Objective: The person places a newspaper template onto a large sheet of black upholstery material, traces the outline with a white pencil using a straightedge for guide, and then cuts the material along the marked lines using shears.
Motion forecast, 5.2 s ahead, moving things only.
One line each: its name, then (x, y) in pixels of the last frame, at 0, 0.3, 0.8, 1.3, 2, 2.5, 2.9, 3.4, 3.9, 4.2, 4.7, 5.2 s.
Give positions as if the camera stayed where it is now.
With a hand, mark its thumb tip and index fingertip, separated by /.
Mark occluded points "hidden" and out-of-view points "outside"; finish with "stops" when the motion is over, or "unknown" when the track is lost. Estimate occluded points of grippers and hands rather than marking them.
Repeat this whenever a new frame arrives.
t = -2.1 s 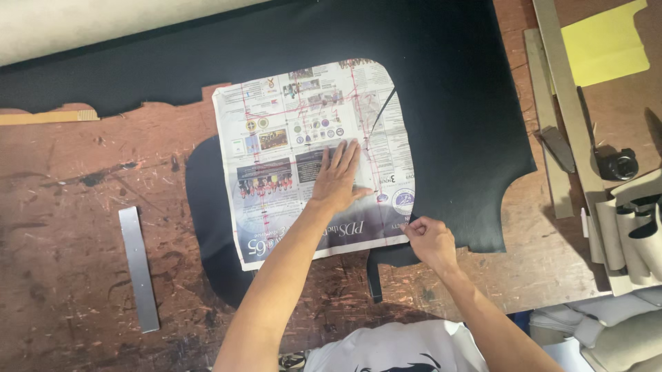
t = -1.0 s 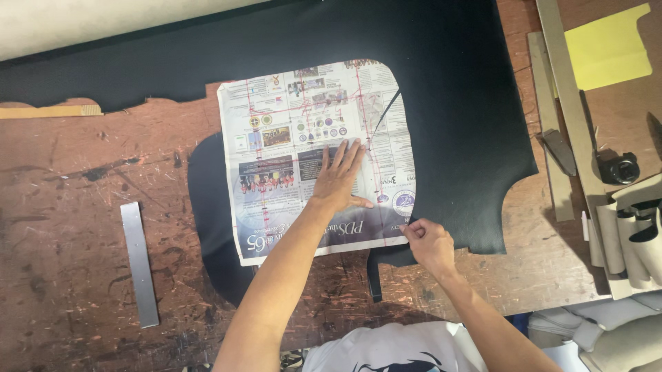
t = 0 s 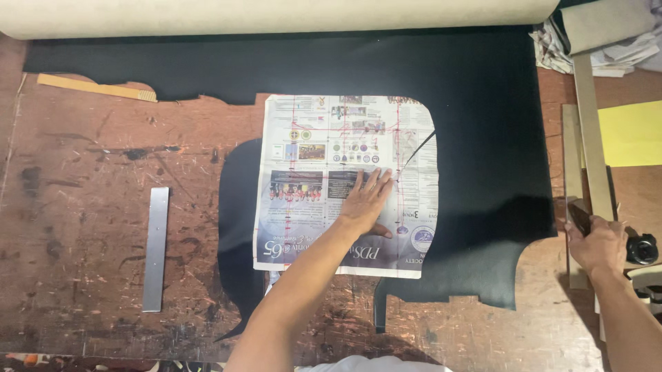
dark pointed metal weight: (579, 218) (573, 220) (546, 217) (443, 241) (414, 243) (447, 243) (437, 250) (415, 250) (417, 249) (416, 249) (413, 256) (412, 258)
left hand: (388, 243)/(390, 179) (389, 241)/(388, 184) (391, 238)/(393, 177) (387, 243)/(394, 178) (403, 260)/(396, 220) (400, 262)/(393, 222) (399, 262)/(392, 222) (398, 263)/(391, 222) (391, 262)/(389, 223) (391, 262)/(398, 229) (391, 264)/(394, 230) (394, 220)/(391, 192)
right hand: (566, 227)/(593, 219) (566, 230)/(594, 221) (536, 224)/(557, 221) (437, 248)/(450, 242) (407, 249)/(426, 242) (442, 245)/(464, 243) (429, 254)/(448, 251) (406, 254)/(427, 252) (408, 253)/(428, 249) (406, 253)/(427, 249) (413, 257)/(425, 252) (413, 223)/(411, 200)

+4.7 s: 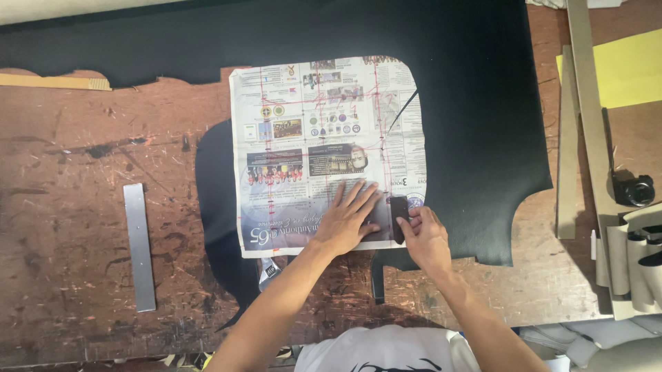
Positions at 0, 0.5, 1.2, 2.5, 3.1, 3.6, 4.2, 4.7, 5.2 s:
silver adjustable wrench: (268, 269) (268, 269) (268, 269) (268, 269) (268, 269) (256, 243) (262, 252) (268, 260) (404, 143)
left hand: (377, 229)/(378, 194) (377, 184)/(373, 154) (383, 140)/(379, 111) (388, 144)/(399, 112) (390, 107)/(387, 89) (385, 89)/(379, 77) (416, 108)/(404, 100) (401, 102)/(398, 96) (390, 101)/(390, 94)
right hand: (399, 219)/(412, 214) (397, 185)/(393, 161) (394, 156)/(387, 131) (404, 153)/(406, 125) (362, 255)/(352, 242) (319, 194)/(309, 191) (383, 151)/(371, 142) (378, 226)/(375, 209) (408, 172)/(410, 149)

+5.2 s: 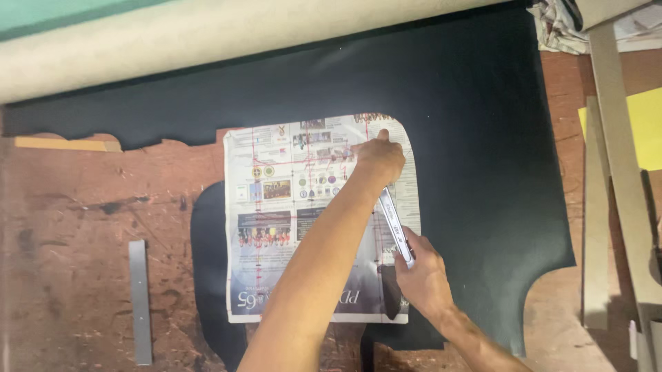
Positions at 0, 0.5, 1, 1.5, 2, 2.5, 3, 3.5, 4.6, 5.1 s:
silver adjustable wrench: (394, 224) (394, 174) (395, 180) (397, 174) (397, 174) (397, 174) (395, 170) stops
left hand: (388, 170)/(391, 160) (386, 176)/(400, 166) (391, 176)/(384, 153) (399, 180)/(378, 161) (401, 179)/(378, 168) (376, 161)/(377, 133) (364, 129)/(364, 112) (372, 132)/(367, 126) (400, 183)/(389, 154) (402, 190)/(400, 156)
right hand: (397, 256)/(403, 229) (391, 203)/(397, 176) (422, 190)/(424, 183) (405, 185)/(419, 183) (417, 170)/(424, 164) (409, 173)/(422, 163) (387, 202)/(405, 187) (389, 198)/(402, 189) (415, 169)/(424, 166) (409, 171)/(413, 170)

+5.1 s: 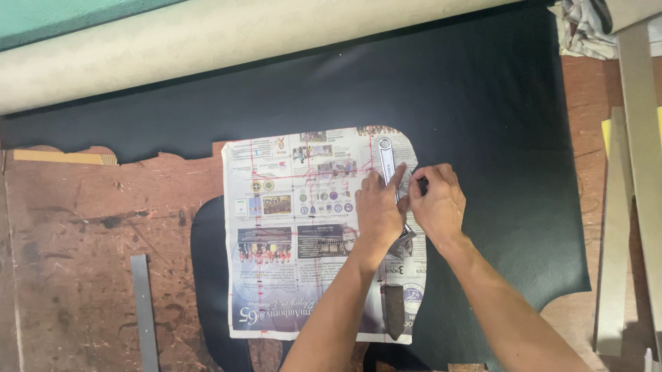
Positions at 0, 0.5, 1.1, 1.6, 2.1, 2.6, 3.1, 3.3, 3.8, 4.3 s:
left hand: (405, 202)/(403, 165) (404, 196)/(398, 163) (402, 196)/(402, 168) (404, 193)/(404, 173) (403, 189)/(400, 163) (399, 183)/(402, 164) (405, 188)/(391, 156) (399, 191)/(382, 162) (398, 186)/(387, 165) (393, 270)/(387, 237)
right hand: (413, 182)/(417, 180) (416, 177)/(430, 164) (413, 175)/(429, 166) (413, 174)/(426, 158) (416, 172)/(409, 156) stops

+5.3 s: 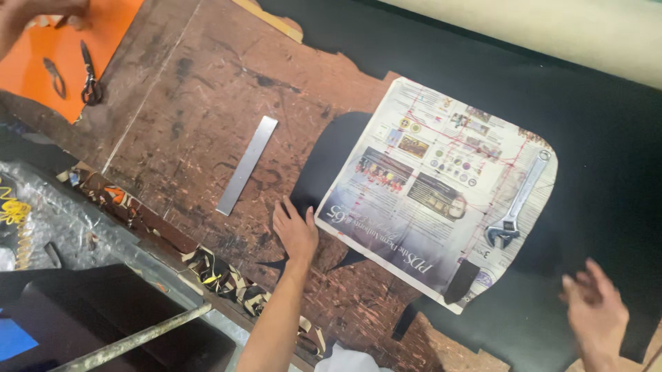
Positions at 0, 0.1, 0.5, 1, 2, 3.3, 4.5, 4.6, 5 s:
curved black upholstery scrap: (322, 170) (325, 170) (323, 169) (319, 125) (296, 130) stops
short white pencil: hidden hidden hidden hidden outside (661, 269) (572, 107) (571, 108) (566, 109)
newspaper template: (438, 191) (438, 191) (438, 191) (462, 193) (439, 193) stops
left hand: (314, 210)/(289, 194) (314, 209)/(287, 194) (305, 166)/(296, 157) (316, 186)/(299, 163) (343, 204)/(339, 189) (453, 203)/(443, 171) (409, 210)/(387, 183) stops
right hand: (566, 282)/(588, 267) (564, 304)/(583, 290) (476, 293)/(478, 279) (353, 236)/(353, 224) outside (638, 299)/(644, 298) (571, 125)/(565, 115) stops

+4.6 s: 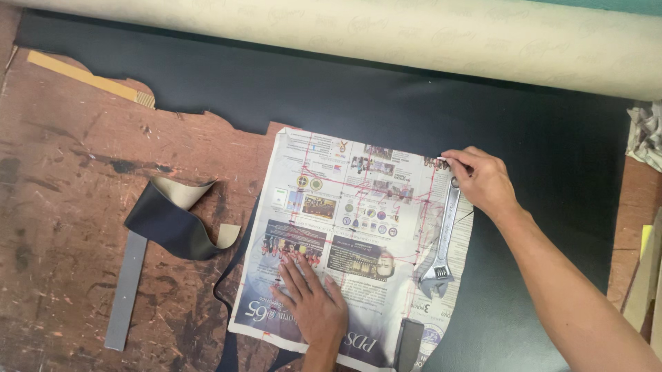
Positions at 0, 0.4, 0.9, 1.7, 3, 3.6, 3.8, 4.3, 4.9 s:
short white pencil: (444, 159) (441, 161) (438, 157) (419, 353) outside outside outside outside outside
shorter cardboard straightedge strip: (640, 284) (640, 284) (640, 284) (640, 284) (640, 284) (592, 310) (606, 320) (435, 357) outside
left hand: (327, 279)/(297, 258) (327, 280)/(297, 259) (326, 282)/(296, 261) (334, 293)/(309, 267) outside outside outside outside outside
right hand: (450, 163)/(444, 155) (447, 162)/(442, 155) (444, 158)/(440, 153) (428, 368)/(420, 348) outside outside outside outside outside

